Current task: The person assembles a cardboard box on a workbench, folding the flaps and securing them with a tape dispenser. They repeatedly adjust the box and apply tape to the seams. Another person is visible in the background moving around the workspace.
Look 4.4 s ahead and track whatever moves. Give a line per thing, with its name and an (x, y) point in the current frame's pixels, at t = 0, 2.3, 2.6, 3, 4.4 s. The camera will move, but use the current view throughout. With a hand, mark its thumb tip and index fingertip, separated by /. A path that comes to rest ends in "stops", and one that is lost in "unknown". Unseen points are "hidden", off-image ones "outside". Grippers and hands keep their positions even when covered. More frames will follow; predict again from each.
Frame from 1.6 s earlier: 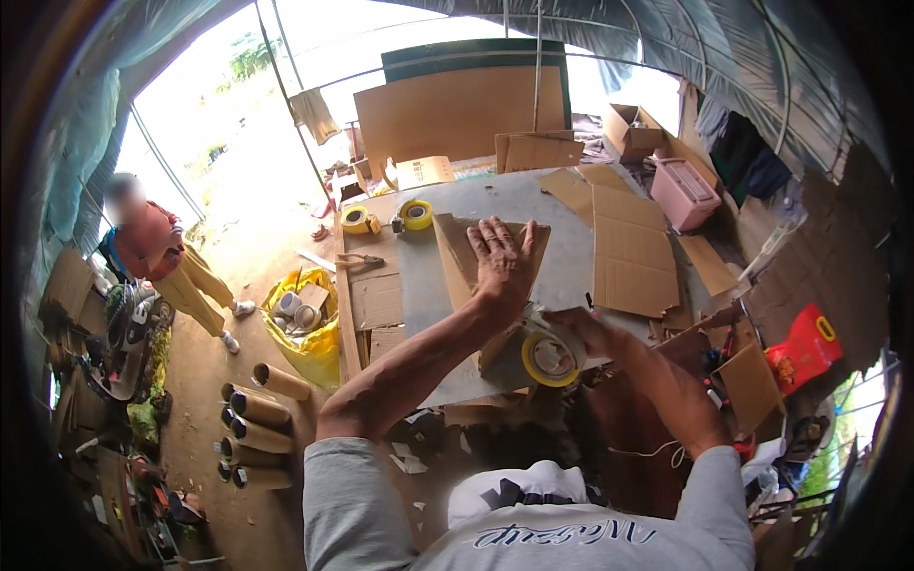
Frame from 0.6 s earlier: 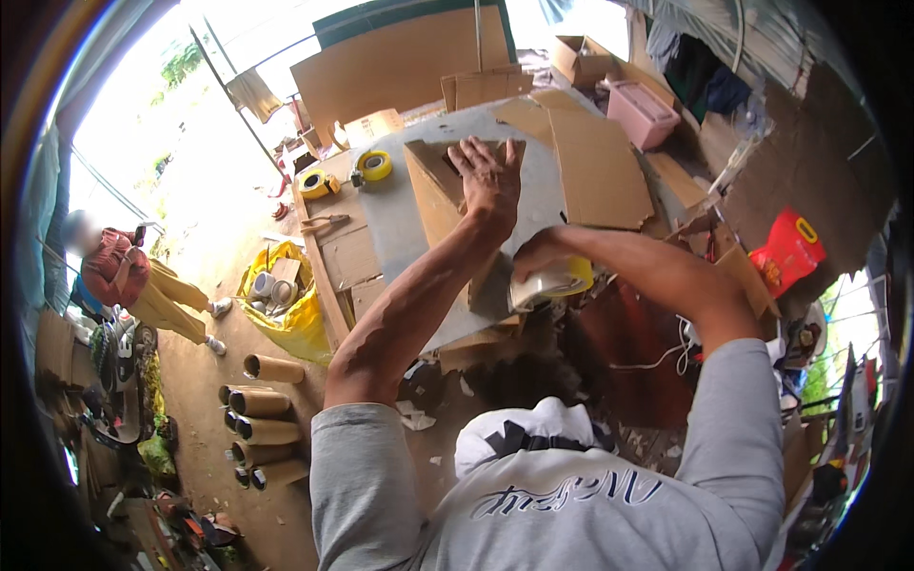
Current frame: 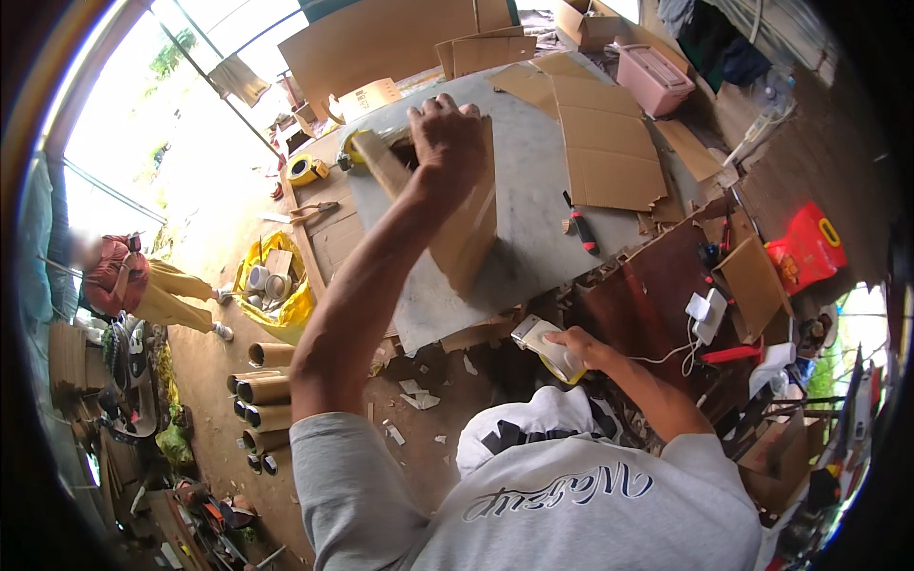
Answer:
triangular cardboard box: (450, 207) (437, 252) stops
handheld tape dispenser: (550, 350) (548, 254) (539, 264) (537, 253) (529, 262)
left hand: (470, 133)/(457, 118) (520, 219)/(521, 222) (514, 239)/(514, 244) (483, 193)/(481, 194) (497, 226)/(492, 212)
right hand: (545, 335)/(542, 350) (559, 257)/(560, 262) (546, 259)/(548, 269) (541, 243)/(544, 263) (532, 252)/(529, 267)

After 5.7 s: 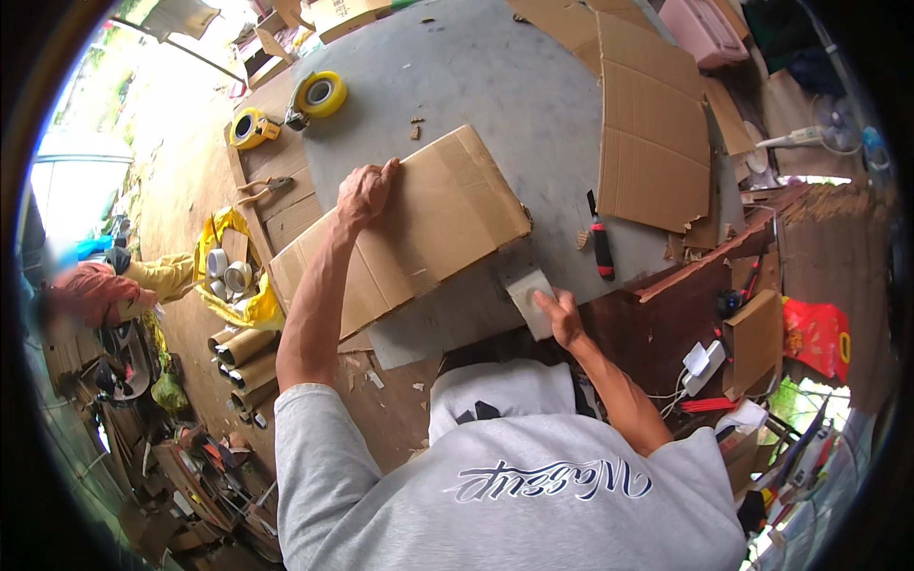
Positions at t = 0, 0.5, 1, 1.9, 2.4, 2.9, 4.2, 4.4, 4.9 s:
triangular cardboard box: (403, 233) (434, 263) (436, 282) (421, 218) (443, 254) (445, 291) (424, 211) (415, 186) (451, 280)
handheld tape dispenser: (533, 303) (539, 306) (524, 290) (530, 304) (537, 298) (526, 272) (537, 285) (524, 245) (543, 286)
left hand: (395, 162)/(381, 186) (472, 213)/(468, 193) (466, 254)/(461, 237) (436, 149)/(406, 171) (460, 191)/(438, 183) (492, 246)/(491, 228) (427, 134)/(401, 155) (418, 118)/(388, 136) (493, 241)/(493, 225)
right hand: (537, 292)/(530, 298) (546, 300)/(535, 305) (534, 288)/(528, 295) (539, 299)/(530, 305) (545, 292)/(541, 303) (533, 272)/(531, 276) (544, 275)/(538, 286) (533, 240)/(531, 255) (552, 285)/(547, 296)

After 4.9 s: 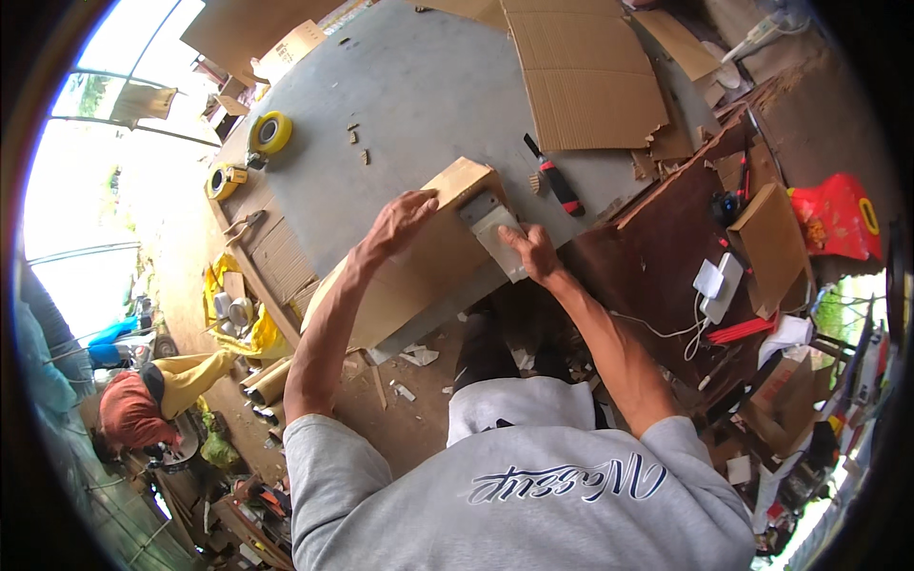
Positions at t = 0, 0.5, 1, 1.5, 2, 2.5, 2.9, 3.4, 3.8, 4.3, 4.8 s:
triangular cardboard box: (407, 257) (417, 262) (413, 252) (405, 224) (425, 238) (401, 247) (402, 249) (387, 237) (400, 235) (403, 260) (404, 269)
handheld tape dispenser: (497, 237) (534, 289) (533, 302) (515, 278) (486, 253) (501, 283) (497, 281) (649, 262) (693, 236) stops
small white paper label: (708, 278) (708, 278) (708, 278) (708, 278) (708, 278) (708, 278) (708, 278) (708, 278) (704, 278) (699, 278) (565, 348)
left hand: (432, 206)/(432, 193) (441, 212)/(440, 190) (428, 185)/(423, 185) (393, 145)/(370, 167) (419, 179)/(407, 187) (460, 223)/(486, 207) (467, 249)/(494, 225) (446, 305)/(460, 284) (385, 210)/(372, 189) (424, 251)/(419, 222) (565, 340)/(568, 319)
right hand: (502, 231)/(509, 248) (535, 273)/(540, 288) (540, 291)/(538, 301) (524, 268)/(521, 279) (493, 249)/(496, 267) (506, 271)/(505, 274) (490, 263)/(498, 271) (629, 262)/(656, 264) (697, 278)/(709, 261) (700, 287)/(700, 285) (562, 345)/(575, 339)

